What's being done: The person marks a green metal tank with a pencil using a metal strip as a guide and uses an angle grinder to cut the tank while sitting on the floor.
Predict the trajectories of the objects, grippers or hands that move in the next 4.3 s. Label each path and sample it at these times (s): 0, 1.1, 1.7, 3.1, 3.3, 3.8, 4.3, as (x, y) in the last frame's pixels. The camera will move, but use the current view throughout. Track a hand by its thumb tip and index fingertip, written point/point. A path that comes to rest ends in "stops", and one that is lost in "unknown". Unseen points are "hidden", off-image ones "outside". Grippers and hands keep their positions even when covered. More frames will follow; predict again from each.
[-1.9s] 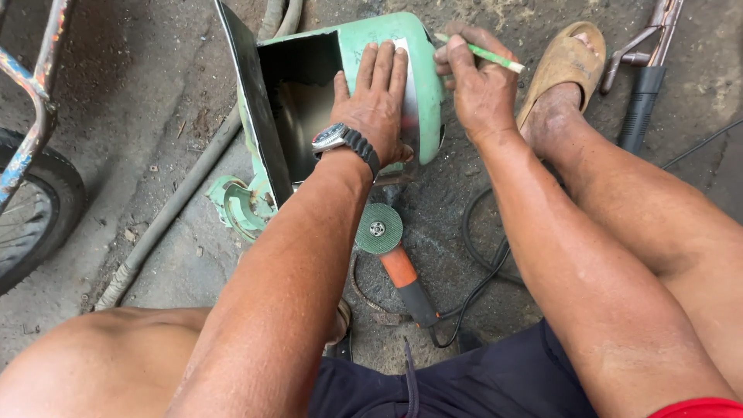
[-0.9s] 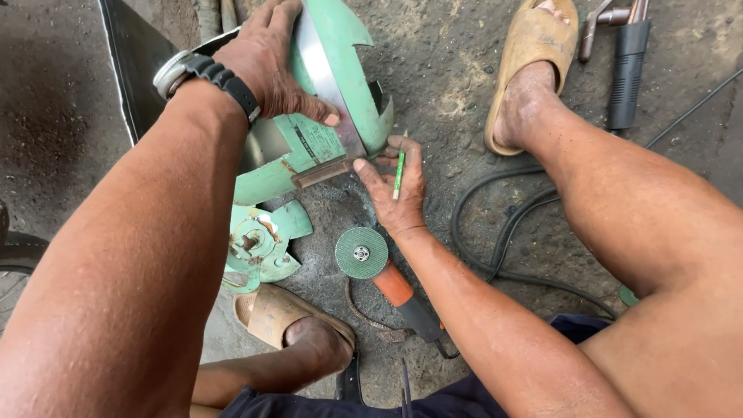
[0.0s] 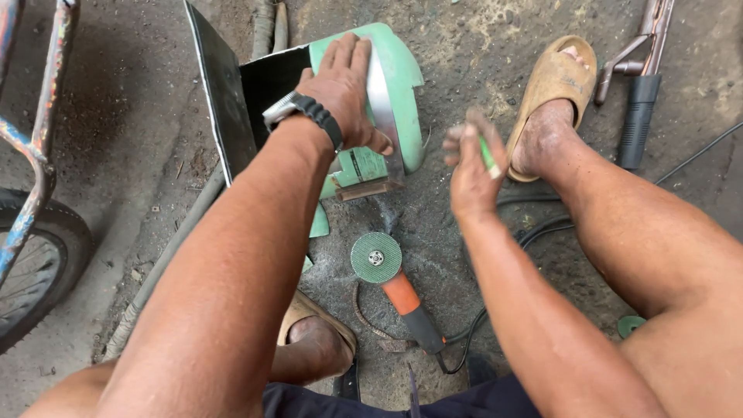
green metal tank: (319, 107) (326, 135) (322, 130) (319, 119) (320, 127) (318, 124) (319, 108)
green pencil: (485, 152) (429, 30) (433, 71) (425, 27) (418, 11) (428, 55) (436, 187)
metal try square with flexible blade: (382, 110) (398, 128) (395, 126) (391, 113) (393, 120) (392, 118) (384, 100)
left hand: (390, 156)/(366, 38) (407, 184)/(382, 74) (403, 178)/(380, 66) (399, 162)/(374, 43) (402, 173)/(376, 59) (400, 168)/(375, 53) (395, 122)/(362, 20)
right hand: (468, 129)/(468, 114) (403, 60)/(400, 60) (401, 82)/(401, 83) (396, 48)/(394, 47) (399, 43)/(392, 37) (397, 65)/(400, 67) (418, 175)/(420, 168)

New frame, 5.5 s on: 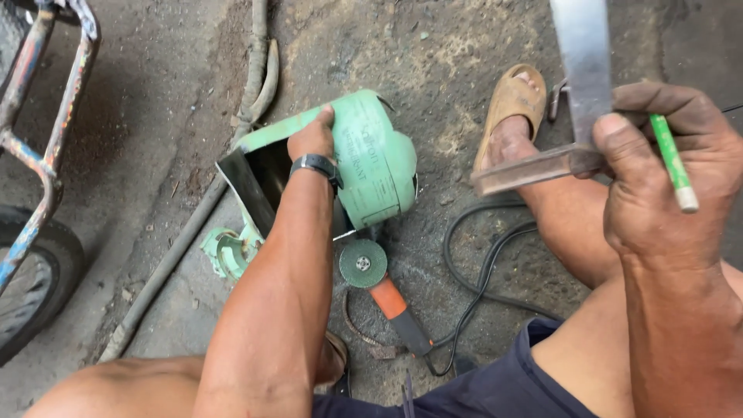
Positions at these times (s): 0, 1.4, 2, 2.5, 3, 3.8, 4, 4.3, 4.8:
green metal tank: (331, 165) (316, 129) (313, 119) (312, 115) (312, 114) (313, 114) (313, 113) (313, 112) (314, 105)
green pencil: (670, 157) (564, 161) (399, 208) (397, 212) (403, 202) (401, 203) (398, 205) (399, 202) (403, 188)
metal try square with flexible blade: (586, 75) (505, 93) (365, 139) (367, 137) (371, 129) (370, 127) (369, 126) (370, 123) (368, 109)
left hand: (329, 105)/(328, 130) (356, 98)/(344, 77) (367, 145)/(358, 76) (364, 150)/(360, 73) (372, 142)/(361, 69) (374, 155)/(363, 69) (374, 156)/(362, 69) (374, 154)/(362, 67) (369, 131)/(358, 48)
right hand: (601, 118)/(617, 102) (524, 133)/(532, 119) (379, 193)/(382, 186) (380, 197)/(383, 191) (384, 187)/(389, 182) (381, 192)/(389, 187) (379, 196)/(386, 191) (380, 191)/(385, 188) (381, 174)/(387, 173)

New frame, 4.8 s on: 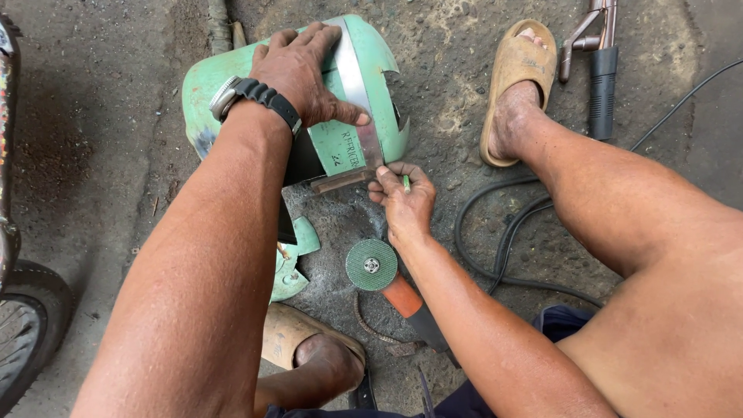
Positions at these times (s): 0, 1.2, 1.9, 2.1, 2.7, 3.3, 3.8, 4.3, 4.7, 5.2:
metal try square with flexible blade: (358, 98) (359, 98) (362, 104) (363, 106) stops
left hand: (363, 126)/(338, 25) (367, 129)/(335, 28) (371, 135)/(338, 34) (371, 137)/(338, 36) (374, 140)/(342, 36) (377, 139)/(343, 37) (385, 153)/(342, 39) stops
right hand: (381, 170)/(387, 168) (388, 168)/(393, 167) (390, 170)/(396, 171) (390, 172)/(395, 172) stops

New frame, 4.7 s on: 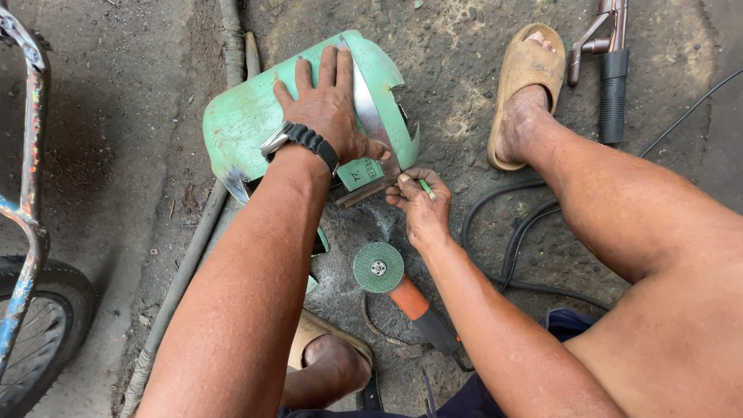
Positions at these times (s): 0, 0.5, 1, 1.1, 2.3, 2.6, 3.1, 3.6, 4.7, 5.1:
green metal tank: (309, 116) (310, 117) (309, 123) (309, 126) (305, 125) (303, 126) (297, 121) (295, 117) (297, 122) (306, 134)
green pencil: (425, 187) (426, 188) (479, 100) (448, 67) (383, 8) (431, 90) (439, 125) (437, 120) (427, 89) outside
metal try square with flexible blade: (370, 116) (371, 117) (377, 118) (379, 117) (379, 116) (380, 111) (364, 97) (360, 93) (365, 98) (374, 106)
left hand: (393, 159)/(343, 47) (394, 160)/(346, 52) (401, 158)/(351, 52) (405, 162)/(352, 54) (402, 163)/(356, 57) (404, 151)/(354, 50) (391, 132)/(326, 35) (388, 126)/(323, 29) (398, 136)/(324, 38) (405, 150)/(337, 56)
right hand: (401, 176)/(406, 176) (402, 179)/(406, 178) (452, 83)/(443, 79) (413, 63)/(412, 58) (363, 36)/(372, 53) (396, 98)/(396, 100) (406, 128)/(406, 128) (403, 124)/(403, 127) (390, 98)/(395, 93) (327, 16)/(360, 20)

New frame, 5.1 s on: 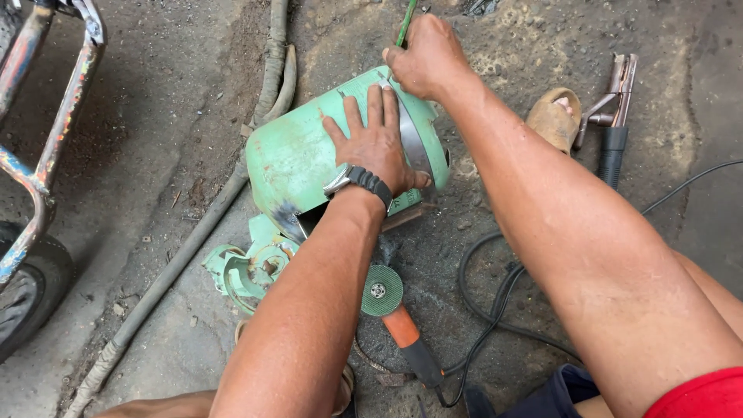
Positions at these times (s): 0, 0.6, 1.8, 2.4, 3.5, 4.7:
green metal tank: (346, 153) (348, 151) (364, 176) (356, 179) (347, 141) (388, 182)
green pencil: (406, 23) (460, 205) outside (660, 158) (525, 119) (537, 211)
metal try square with flexible blade: (412, 139) (405, 137) outside (588, 83) (473, 48) (466, 141)
left hand: (433, 184)/(387, 88) (423, 173)/(377, 76) (299, 226)/(248, 242) (309, 198)/(255, 186) (232, 139)/(260, 136) (299, 136)/(293, 143)
right hand: (384, 50)/(416, 62) (445, 188)/(446, 184) outside (606, 120)/(602, 128) (492, 80)/(484, 88) (505, 177)/(499, 171)

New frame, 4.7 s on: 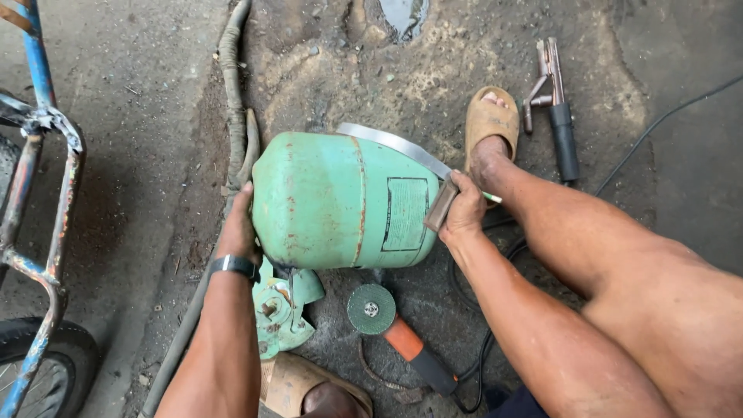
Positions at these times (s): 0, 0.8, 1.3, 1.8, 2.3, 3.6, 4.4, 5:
green metal tank: (345, 201) (283, 221) (282, 214) (300, 231) (286, 229) (261, 210) (255, 203) (254, 198)
green pencil: (489, 196) (420, 192) (454, 204) (430, 197) (416, 206) (359, 265) stops
metal try square with flexible blade: (409, 149) (325, 160) (359, 153) (369, 160) (349, 159) (317, 190) (315, 182) (315, 178)
left hand: (253, 178)/(258, 186) (175, 242)/(190, 252) (314, 178)/(294, 154) (318, 211)/(310, 182) (219, 174)/(203, 146) (326, 188)/(299, 143) (322, 176)/(301, 141) (319, 179)/(298, 135)
right hand: (450, 172)/(447, 168) (382, 178)/(382, 181) (419, 175)/(415, 181) (409, 180)/(402, 184) (392, 180)/(386, 186) (344, 239)/(350, 253) (333, 233)/(335, 247) (331, 232)/(332, 245)

